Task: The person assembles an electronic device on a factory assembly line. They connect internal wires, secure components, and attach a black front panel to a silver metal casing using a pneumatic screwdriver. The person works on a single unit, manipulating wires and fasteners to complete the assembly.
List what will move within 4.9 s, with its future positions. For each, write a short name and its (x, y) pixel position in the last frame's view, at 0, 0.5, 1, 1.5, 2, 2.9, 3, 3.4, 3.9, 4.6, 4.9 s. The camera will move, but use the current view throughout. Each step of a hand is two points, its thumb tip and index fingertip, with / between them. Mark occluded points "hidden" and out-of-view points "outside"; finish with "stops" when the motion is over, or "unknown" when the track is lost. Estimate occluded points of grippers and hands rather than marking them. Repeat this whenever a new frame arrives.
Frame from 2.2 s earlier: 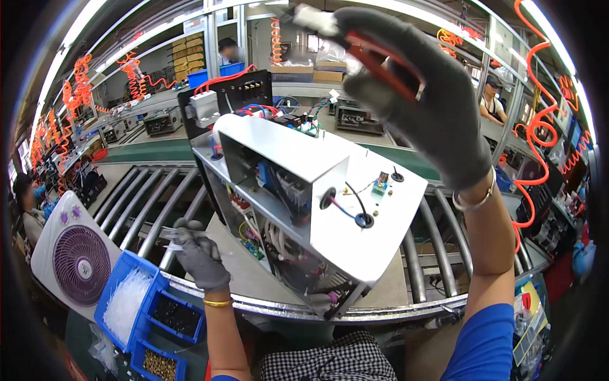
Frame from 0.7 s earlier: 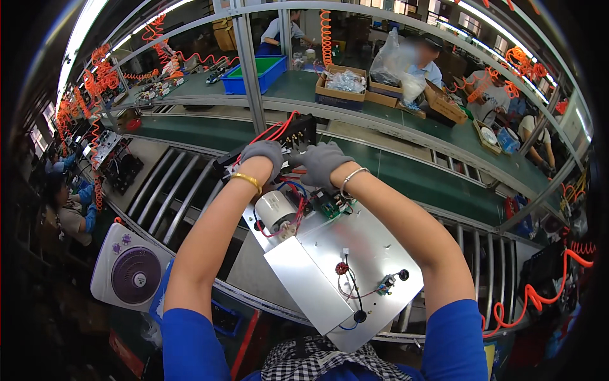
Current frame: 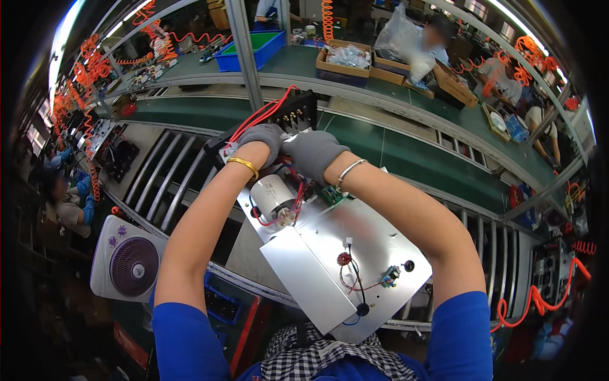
orange-handled wire cutters: hidden (406, 164) (446, 307) (433, 348) (447, 363) (386, 165) (365, 156) (338, 150) (336, 148) (380, 150) (456, 230)
bunch of white cable ties: hidden (278, 120) (414, 190) (437, 257) (444, 264) (317, 137) (318, 139) (312, 135) (309, 130) (325, 111) (429, 167)
left hand: (268, 149)/(268, 139) (276, 125)/(274, 121) (398, 189)/(412, 182) (421, 254)/(430, 250) (431, 258)/(450, 251) (322, 151)/(315, 142) (321, 146)/(316, 141) (305, 149)/(305, 145) (309, 137)/(304, 138) (330, 116)/(322, 118) (427, 174)/(425, 167)
right hand: (296, 161)/(292, 155) (407, 181)/(405, 154) (437, 311)/(446, 294) (426, 354)/(436, 343) (440, 366)/(448, 361) (384, 177)/(381, 160) (366, 168)/(361, 151) (337, 161)/(327, 149) (335, 160)/(325, 148) (373, 159)/(369, 146) (444, 238)/(444, 227)

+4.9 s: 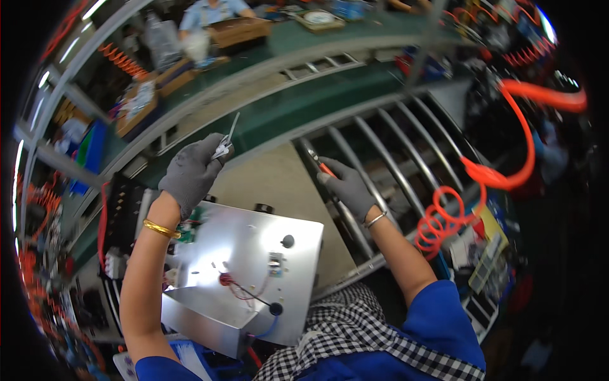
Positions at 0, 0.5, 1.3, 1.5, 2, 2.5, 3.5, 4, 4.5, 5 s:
silver metal device casing: (219, 262) (219, 262) (219, 262) (219, 262) (218, 247) (224, 237) (231, 224) (246, 212) (285, 204) (310, 191)
orange-handled wire cutters: (322, 165) (385, 280) (453, 273) stops
bunch of white cable ties: (224, 146) (397, 178) (274, 144) (143, 171) (98, 251) hidden hidden hidden (144, 239) (189, 264)
left hand: (223, 156)/(222, 147) (381, 177)/(389, 168) (265, 149)/(276, 135) (144, 178)/(147, 159) (100, 248)/(98, 245) (106, 254)/(108, 250) (108, 260)/(118, 256) (119, 253)/(127, 244) (154, 236)/(154, 222) (199, 249)/(185, 240)
right hand: (320, 180)/(318, 165) (382, 287)/(384, 276) (461, 259)/(464, 249) (395, 265)/(395, 251) (313, 239)/(304, 233) (306, 193)/(300, 192) (372, 171)/(373, 165) (452, 184)/(457, 180) (473, 199)/(477, 193) (433, 172)/(426, 173)

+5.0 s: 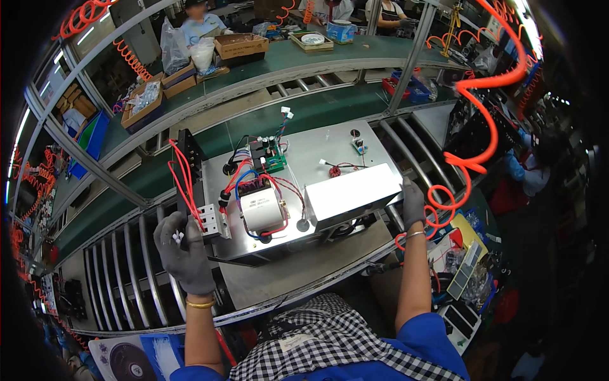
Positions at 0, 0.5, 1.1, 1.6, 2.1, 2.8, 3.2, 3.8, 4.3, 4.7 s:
silver metal device casing: (290, 190) (286, 192) (255, 220) (217, 237) (202, 250) (237, 247) (226, 275) stops
bunch of white cable ties: (178, 237) (154, 225) hidden hidden (238, 341) (240, 369) hidden hidden hidden hidden
left hand: (188, 225)/(177, 215) (155, 209)/(150, 201) (151, 210)/(151, 209) (281, 314)/(269, 308) (255, 324)/(253, 317) (250, 351)/(248, 344) (177, 358)/(153, 357) outside outside outside
right hand: (405, 178)/(400, 181) (402, 205)/(395, 220) (345, 290)/(333, 289) (310, 248)/(308, 246) (298, 260)/(294, 268) (339, 278)/(331, 275) (341, 311)/(346, 314) outside outside outside

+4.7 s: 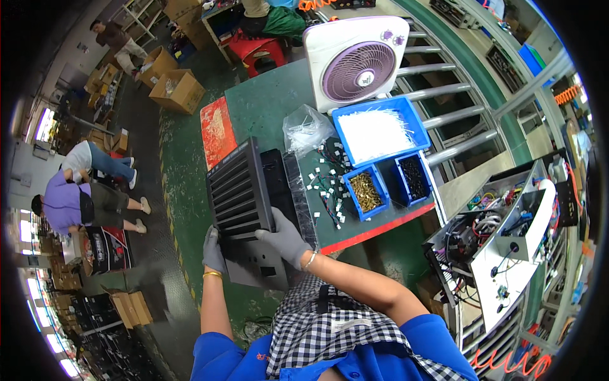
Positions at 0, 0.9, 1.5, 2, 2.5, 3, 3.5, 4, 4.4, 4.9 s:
black vented front panel: (245, 214) (431, 326) (494, 374) (436, 336) (444, 334) (461, 320) (480, 293) (484, 313) (481, 318) (476, 320)
left hand: (213, 231)/(212, 224) (347, 231)/(345, 193) (449, 177)/(429, 191) (385, 245)/(382, 255) (405, 272)/(399, 280) (426, 279)/(422, 284) (441, 287)/(455, 287) (434, 275)/(434, 278) (405, 269)/(401, 266) (396, 266)/(390, 263)
right hand: (257, 234)/(260, 212) (414, 337)/(417, 311) (439, 361)/(445, 342) (414, 368)/(427, 358) (428, 365)/(442, 354) (464, 350)/(477, 341) (498, 317)/(514, 308) (506, 353)/(516, 334) (482, 345)/(491, 333) (481, 347)/(489, 335)

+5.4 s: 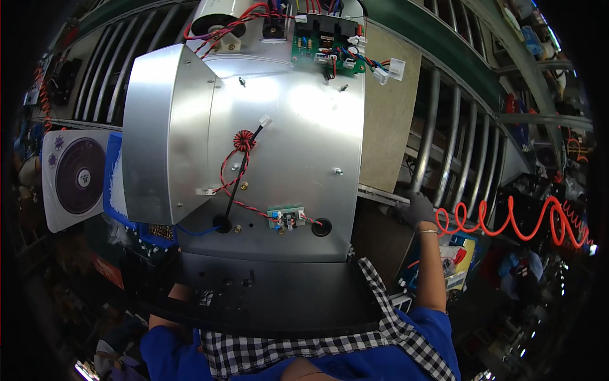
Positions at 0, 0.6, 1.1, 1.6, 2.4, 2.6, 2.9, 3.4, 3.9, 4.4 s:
black vented front panel: (262, 295) (245, 281) stops
pneumatic screwdriver: (403, 210) hidden hidden (377, 230) (412, 203) (416, 226) (399, 258) (373, 281) (367, 278) (358, 283)
left hand: (241, 223)/(241, 219) (198, 205)/(193, 198) (165, 180)/(162, 174) (161, 170)/(160, 170) (91, 124)/(110, 115) (139, 36)/(183, 27) (390, 41)/(383, 79) (457, 152)/(437, 167) (443, 174)/(432, 170) (430, 203)/(424, 194)
right hand: (396, 205)/(405, 196) (396, 225)/(389, 221) (389, 249)/(377, 241) (377, 250)/(368, 236) (418, 245)/(395, 218) (422, 272)/(391, 245) (410, 325)/(371, 268) (373, 334)/(351, 283) (361, 325)/(346, 284) (347, 330)/(342, 285)

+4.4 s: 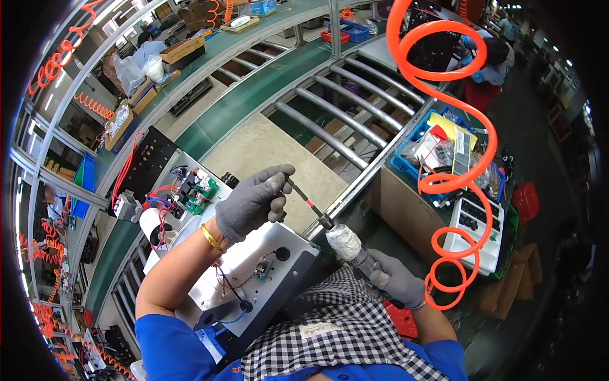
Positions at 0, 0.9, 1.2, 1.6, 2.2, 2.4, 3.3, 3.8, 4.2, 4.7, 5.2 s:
pneumatic screwdriver: (348, 247) (376, 302) (373, 302) (371, 300) (373, 298) (374, 298) (375, 292) (381, 291) (356, 340) (357, 351) (357, 351)
left hand: (280, 174)/(291, 172) (317, 259)/(312, 245) (306, 221)/(302, 220) (312, 234)/(292, 237) (313, 232)/(293, 235) (312, 233)/(292, 236) (250, 181)/(266, 182) (141, 339)/(155, 319) (226, 378)/(236, 369) (266, 357)/(284, 350) (277, 355)/(288, 343)
right hand: (375, 275)/(355, 261) (399, 320)/(385, 312) (397, 323)/(381, 309) (392, 321)/(380, 309) (396, 315)/(381, 307) (398, 315)/(384, 306) (396, 315)/(385, 300) (392, 306)/(391, 307) (378, 358)/(370, 340) (387, 365)/(368, 347) (383, 359)/(376, 349)

